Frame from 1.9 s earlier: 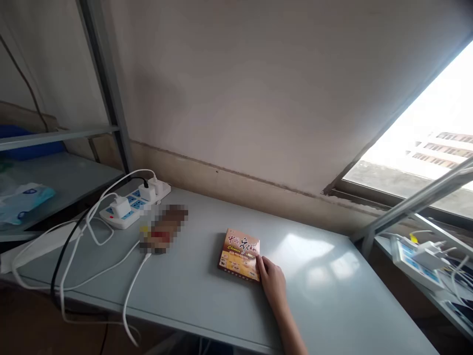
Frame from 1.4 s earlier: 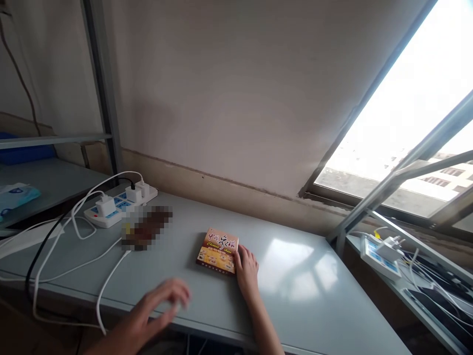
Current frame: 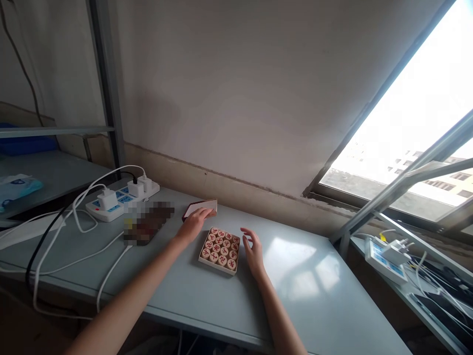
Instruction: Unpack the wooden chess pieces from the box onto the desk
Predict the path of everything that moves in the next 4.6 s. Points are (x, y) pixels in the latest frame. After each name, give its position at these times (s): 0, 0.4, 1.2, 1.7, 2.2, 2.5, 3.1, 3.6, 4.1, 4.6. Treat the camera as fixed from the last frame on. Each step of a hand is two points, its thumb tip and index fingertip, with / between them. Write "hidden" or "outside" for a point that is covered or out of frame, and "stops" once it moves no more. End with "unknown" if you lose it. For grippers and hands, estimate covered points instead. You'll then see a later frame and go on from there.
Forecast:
round wooden chess piece: (236, 240) (236, 240) (234, 239) (244, 240) stops
round wooden chess piece: (234, 248) (234, 248) (234, 248) (234, 248) (234, 248) (234, 247) (247, 247) stops
round wooden chess piece: (233, 255) (233, 255) (233, 255) (233, 255) (233, 255) (233, 255) (233, 255) (234, 255) (248, 252) hidden
left hand: (205, 216)/(215, 209) (208, 231)/(215, 226) unknown
right hand: (245, 236)/(241, 230) (240, 238)/(235, 234) (237, 240)/(236, 237) (245, 238)/(244, 238) (249, 235)/(245, 232) (234, 248)/(233, 244) (246, 246)/(251, 249) (234, 256)/(233, 253) (248, 251)/(251, 250) (233, 265)/(230, 258)

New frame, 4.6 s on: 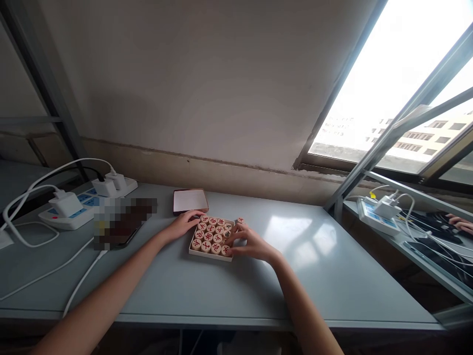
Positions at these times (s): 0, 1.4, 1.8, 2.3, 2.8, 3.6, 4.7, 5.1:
square chess box tray: (213, 239) (213, 239) (214, 252) stops
round wooden chess piece: (226, 250) hidden (270, 239) stops
round wooden chess piece: hidden (220, 223) (223, 230) (246, 219) hidden hidden hidden hidden
round wooden chess piece: hidden hidden hidden (221, 241) (221, 241) (233, 230) (260, 225) hidden
round wooden chess piece: hidden hidden hidden (219, 251) (219, 251) (219, 251) (219, 251) (244, 232)
left hand: (201, 218)/(206, 216) (200, 221)/(206, 219) (203, 228)/(211, 225) stops
right hand: (228, 250)/(225, 243) (261, 230)/(250, 213) (229, 236)/(219, 224) (247, 219)/(244, 215) (260, 221)/(254, 215) (235, 232)/(235, 226) (223, 260)/(217, 247) (242, 234)/(244, 230)

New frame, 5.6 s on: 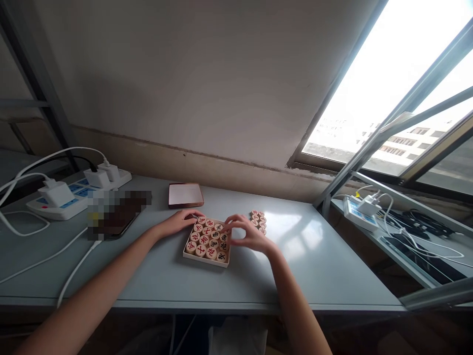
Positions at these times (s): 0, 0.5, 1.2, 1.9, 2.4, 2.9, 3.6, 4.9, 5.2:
round wooden chess piece: (211, 252) (210, 252) (249, 229) (254, 230) (258, 231) (258, 231) (258, 231) (258, 231) hidden
round wooden chess piece: hidden hidden (210, 224) (210, 224) (210, 223) (247, 213) (249, 212) hidden hidden
round wooden chess piece: hidden hidden hidden hidden hidden (207, 230) (207, 228) (248, 214) hidden
round wooden chess piece: hidden hidden hidden hidden hidden (203, 239) (203, 239) (205, 237) (236, 221)
right hand: (228, 241)/(222, 232) (213, 259)/(207, 246) (251, 230)/(251, 223) (237, 222)/(234, 205) (212, 226)/(211, 219) (249, 210)/(247, 210) (209, 237)/(206, 227) (208, 245)/(204, 234) (236, 220)/(237, 218)

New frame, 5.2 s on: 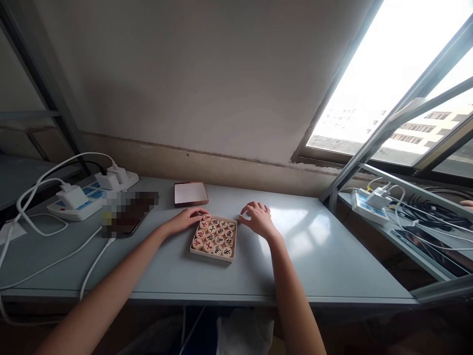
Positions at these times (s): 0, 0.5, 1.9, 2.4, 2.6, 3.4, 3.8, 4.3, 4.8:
round wooden chess piece: (208, 247) (208, 247) (254, 220) (255, 221) (255, 221) hidden hidden hidden hidden
round wooden chess piece: hidden hidden (206, 218) (207, 218) (207, 218) (238, 206) (248, 205) (247, 204) hidden
round wooden chess piece: hidden hidden hidden hidden hidden (203, 226) (203, 226) (203, 226) (232, 209)
right hand: (240, 216)/(242, 215) (249, 215)/(243, 213) (255, 219)/(253, 216) (212, 225)/(204, 213) (211, 224)/(207, 215) (239, 203)/(241, 204) (247, 205)/(246, 200) (206, 233)/(202, 223) (231, 208)/(232, 207)

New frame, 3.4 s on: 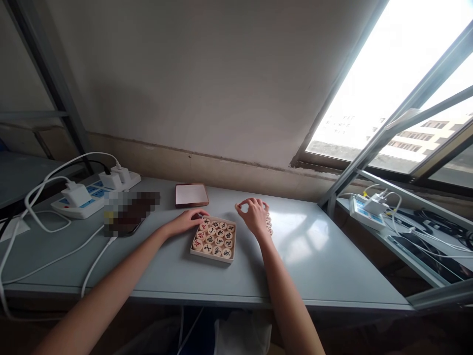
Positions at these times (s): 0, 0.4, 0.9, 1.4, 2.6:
round wooden chess piece: (239, 208) (248, 208) (247, 207) hidden hidden
round wooden chess piece: (203, 227) (203, 227) (204, 227) (232, 211) (247, 212)
right hand: (240, 205)/(242, 206) (248, 208)/(247, 203) (207, 235)/(203, 224) (232, 210)/(233, 209) (202, 241)/(197, 235)

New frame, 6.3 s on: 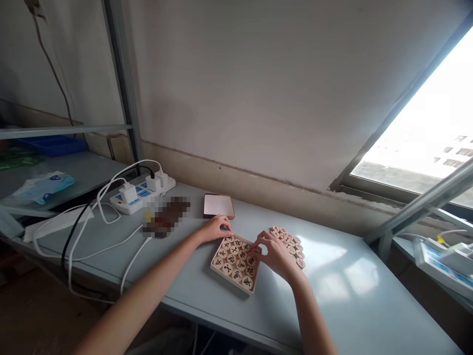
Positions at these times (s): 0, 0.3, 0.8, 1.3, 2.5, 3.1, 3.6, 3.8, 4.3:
round wooden chess piece: hidden hidden (251, 251) (248, 251) (252, 243) (260, 244) hidden hidden hidden
right hand: (252, 250)/(253, 250) (252, 255)/(255, 256) (252, 251)/(249, 246) (249, 255)/(246, 252) (253, 241)/(250, 241) (261, 241)/(260, 241) (265, 243)/(263, 237) (249, 251)/(248, 248) (247, 259)/(245, 256)

